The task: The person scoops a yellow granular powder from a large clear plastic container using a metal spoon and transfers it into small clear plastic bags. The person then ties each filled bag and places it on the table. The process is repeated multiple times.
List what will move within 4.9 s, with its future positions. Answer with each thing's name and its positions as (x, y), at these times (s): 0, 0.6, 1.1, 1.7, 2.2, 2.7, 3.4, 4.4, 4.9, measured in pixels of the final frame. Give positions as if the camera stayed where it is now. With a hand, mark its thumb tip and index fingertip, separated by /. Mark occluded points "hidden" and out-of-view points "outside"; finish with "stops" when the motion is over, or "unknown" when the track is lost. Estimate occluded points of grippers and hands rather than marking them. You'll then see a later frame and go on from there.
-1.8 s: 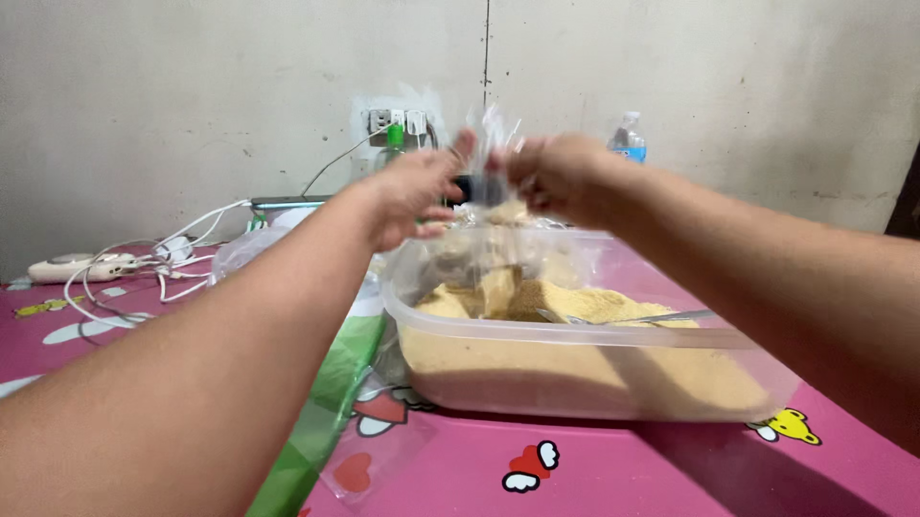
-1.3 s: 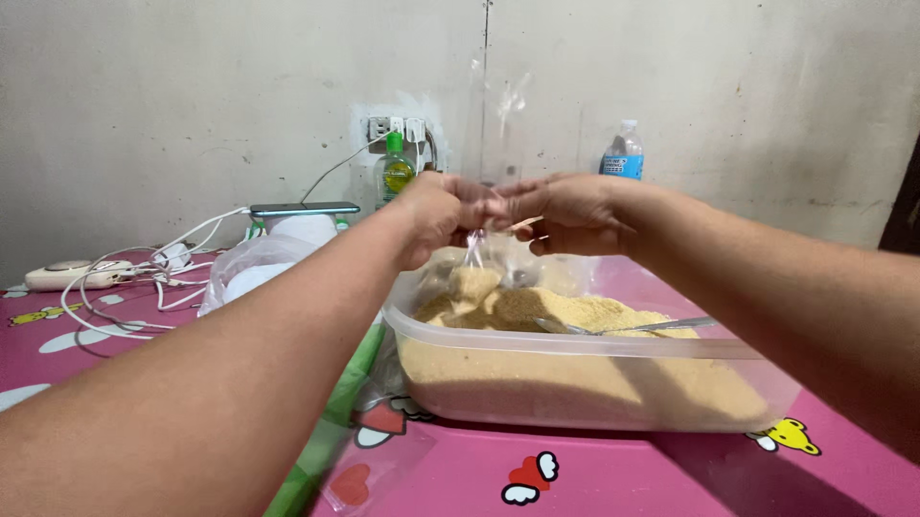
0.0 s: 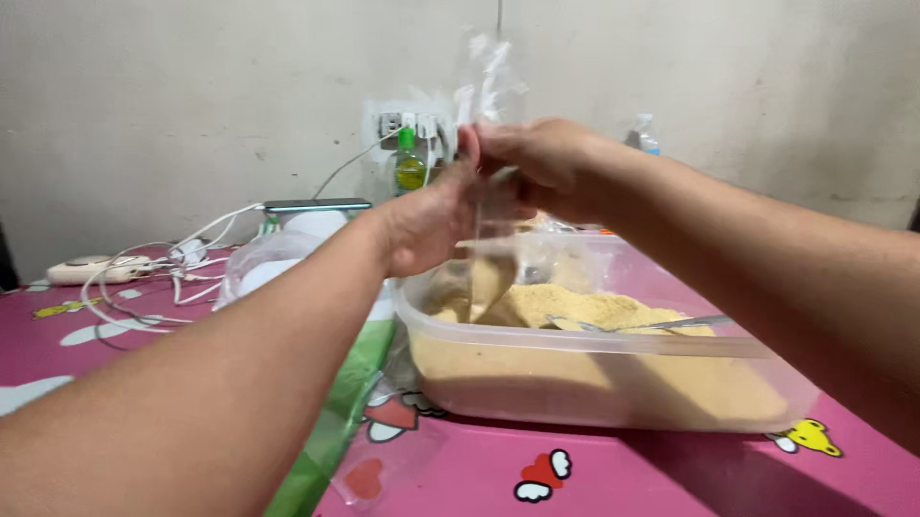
small clear plastic bag of yellow powder: (490, 258) (466, 259) (467, 278) (476, 288) (488, 219) (532, 85) (495, 178) (514, 197) (515, 186)
left hand: (462, 137)/(526, 182) (495, 225)/(497, 227) (512, 258)/(501, 272) (525, 251)/(536, 245) (514, 181)/(504, 204) (493, 99)/(503, 98) (486, 159)/(496, 159) (492, 144)/(499, 156) (495, 125)/(511, 165)
right hand: (490, 125)/(478, 154) (545, 93)/(562, 58) (448, 211)/(434, 166) (461, 259)/(464, 178) (514, 166)/(509, 192) (512, 160)/(504, 178) (489, 170)/(506, 163) (509, 151)/(513, 162) (512, 126)/(520, 126)

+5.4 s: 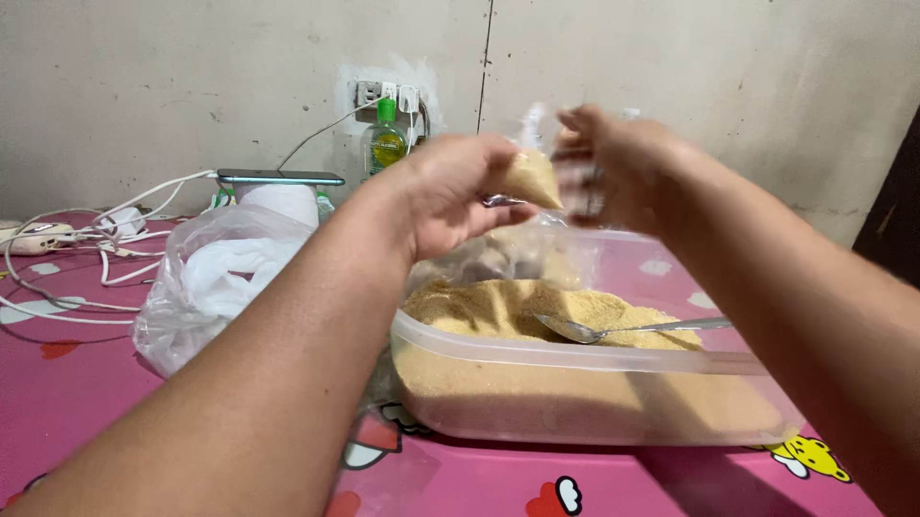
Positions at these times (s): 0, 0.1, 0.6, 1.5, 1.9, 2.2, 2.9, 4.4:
small clear plastic bag of yellow powder: (529, 175) (508, 171) (507, 173) hidden hidden hidden hidden hidden
small clear plastic bag: hidden hidden hidden hidden hidden (304, 305) (332, 192) (407, 202)
green pack of plastic bags: (322, 403) (322, 403) (322, 403) (270, 422) (210, 437) (249, 448) stops
left hand: (513, 150)/(520, 166) (490, 145)/(503, 162) (488, 143)/(469, 137) (323, 313)/(284, 307) (274, 309)/(280, 247) (302, 305)/(307, 298) (329, 160)/(353, 174) (400, 166)/(386, 191)
right hand: (558, 115)/(547, 146) (524, 131)/(517, 180) (504, 123)/(490, 167) (406, 181)/(413, 203) (361, 198)/(367, 209) (363, 188)/(371, 197) (427, 133)/(422, 153) (435, 167)/(451, 169)

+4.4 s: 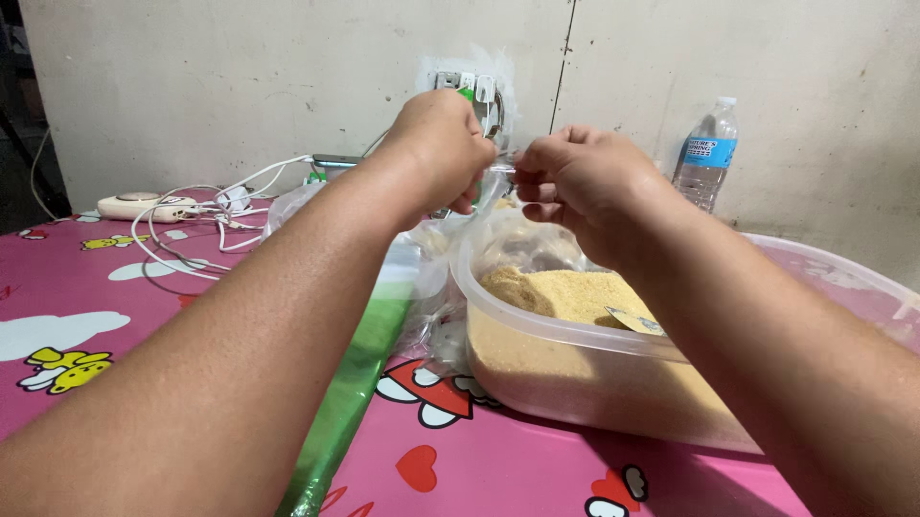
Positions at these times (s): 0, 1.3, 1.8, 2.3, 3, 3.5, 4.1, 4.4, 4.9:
small clear plastic bag: (492, 187) (487, 191) (493, 222) (499, 220) (508, 215) (484, 201) (489, 211) (499, 200) (492, 203)
metal spoon: (638, 322) (638, 322) (638, 322) (638, 322) (638, 322) (638, 322) (638, 322) (721, 332) (622, 299)
left hand: (487, 153)/(473, 176) (470, 166)/(473, 163) (479, 182)/(485, 182) (499, 182)/(491, 173) (495, 182)/(496, 174) (469, 168)/(484, 175) (475, 181)/(497, 191) stops
right hand: (521, 154)/(536, 156) (513, 181)/(503, 187) (513, 204)/(492, 197) (509, 200)/(496, 201) (528, 193)/(506, 183) (637, 211)/(630, 223) (752, 346)/(734, 329) (733, 316)/(730, 311) (650, 273)/(629, 269)

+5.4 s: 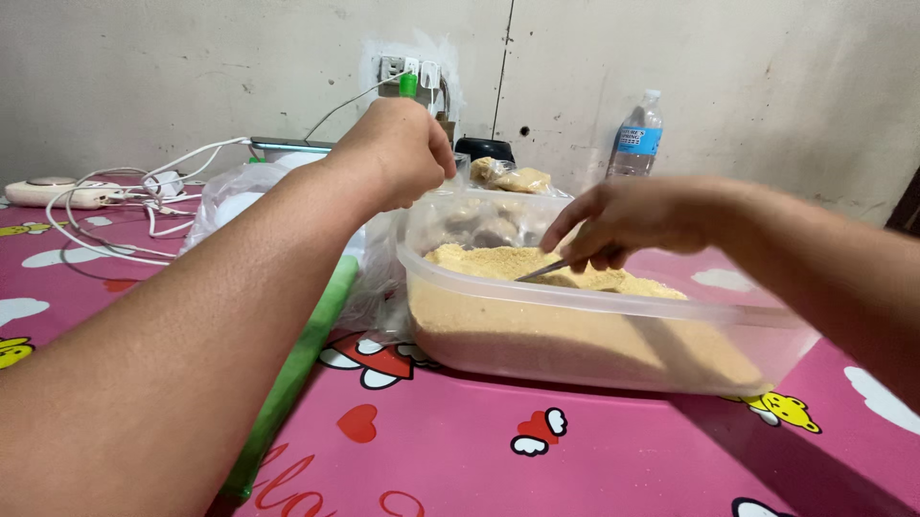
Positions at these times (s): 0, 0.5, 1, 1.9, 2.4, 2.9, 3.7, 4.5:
small clear plastic bag: (438, 198) (445, 198) (444, 195) (448, 217) (448, 218) (445, 217) (448, 228) (450, 224)
metal spoon: (546, 269) (543, 233) (532, 217) (539, 243) (539, 243) (537, 243) (536, 236) (536, 232)
left hand: (424, 173)/(449, 179) (432, 171)/(452, 183) (418, 166)/(450, 177) (428, 182)/(454, 195) (445, 183)/(454, 189) (430, 176)/(451, 185) (428, 197)/(452, 212) (424, 195)/(453, 209)
right hand: (563, 253)/(550, 252) (565, 177)/(550, 203) (581, 159)/(561, 189) (572, 197)/(557, 218) (574, 193)/(558, 217) (569, 193)/(559, 215) (558, 200)/(553, 229) (557, 196)/(553, 228)

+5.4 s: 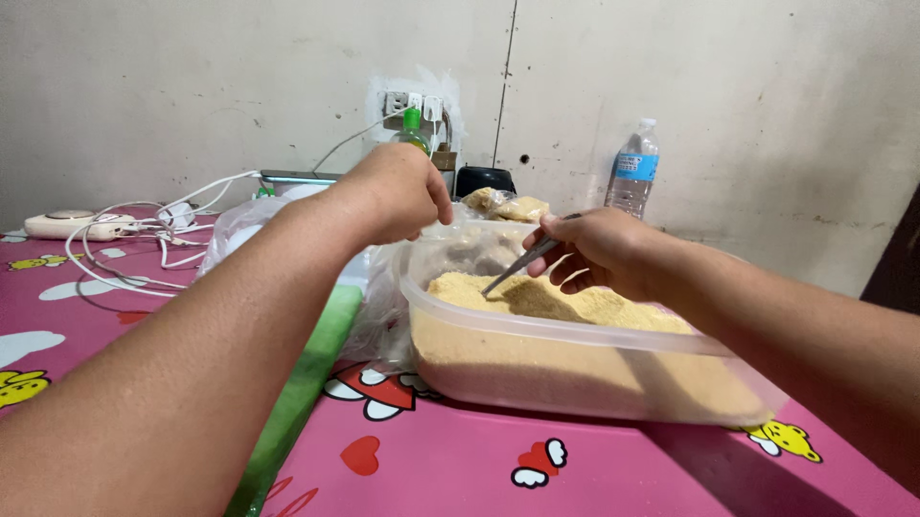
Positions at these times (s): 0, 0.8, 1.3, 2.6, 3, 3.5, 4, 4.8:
small clear plastic bag: (443, 247) (441, 249) (441, 249) (447, 244) (471, 256) (492, 254) (475, 282) (483, 265)
metal spoon: (523, 260) (544, 241) (547, 244) (549, 258) (570, 213) (551, 208) (572, 195) (583, 263)
left hand: (417, 212)/(448, 225) (422, 210)/(446, 226) (423, 211)/(447, 223) (428, 209)/(454, 216) (456, 223)/(474, 236) (510, 221)/(530, 224) (474, 242)/(477, 242) (470, 233)/(487, 235)
right hand: (549, 213)/(527, 250) (584, 194)/(561, 224) (591, 188)/(573, 218) (596, 228)/(579, 243) (643, 172)/(624, 187) (587, 156)/(574, 179) (639, 148)/(616, 166) (630, 226)/(612, 242)

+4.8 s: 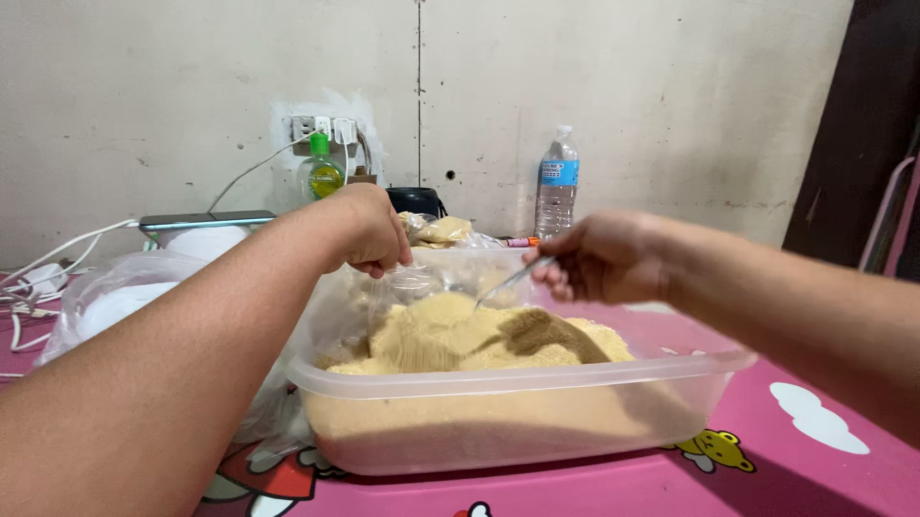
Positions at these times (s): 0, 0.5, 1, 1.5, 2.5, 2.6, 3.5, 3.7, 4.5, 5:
small clear plastic bag: (402, 299) (385, 316) (384, 313) (392, 310) (391, 311) (389, 314) (391, 306) (397, 312) (384, 315) (403, 312)
metal spoon: (506, 283) (471, 233) (434, 212) (494, 200) (527, 200) (547, 205) (515, 299) (518, 276) (522, 230) (453, 220)
left hand: (383, 267)/(403, 267) (397, 287)/(386, 278) (380, 269)/(373, 267) (393, 259)/(386, 263) (392, 260)/(394, 262) (386, 265)/(377, 269) (390, 228)/(403, 230) (397, 240)/(410, 238) (427, 256)/(434, 258) (431, 234)/(431, 237)
right hand: (547, 240)/(530, 259) (501, 175)/(493, 196) (454, 167)/(441, 186) (544, 142)/(530, 164) (586, 144)/(572, 163) (609, 153)/(595, 173) (551, 239)/(537, 265) (563, 215)/(546, 240) (590, 156)/(578, 178) (474, 149)/(469, 179)

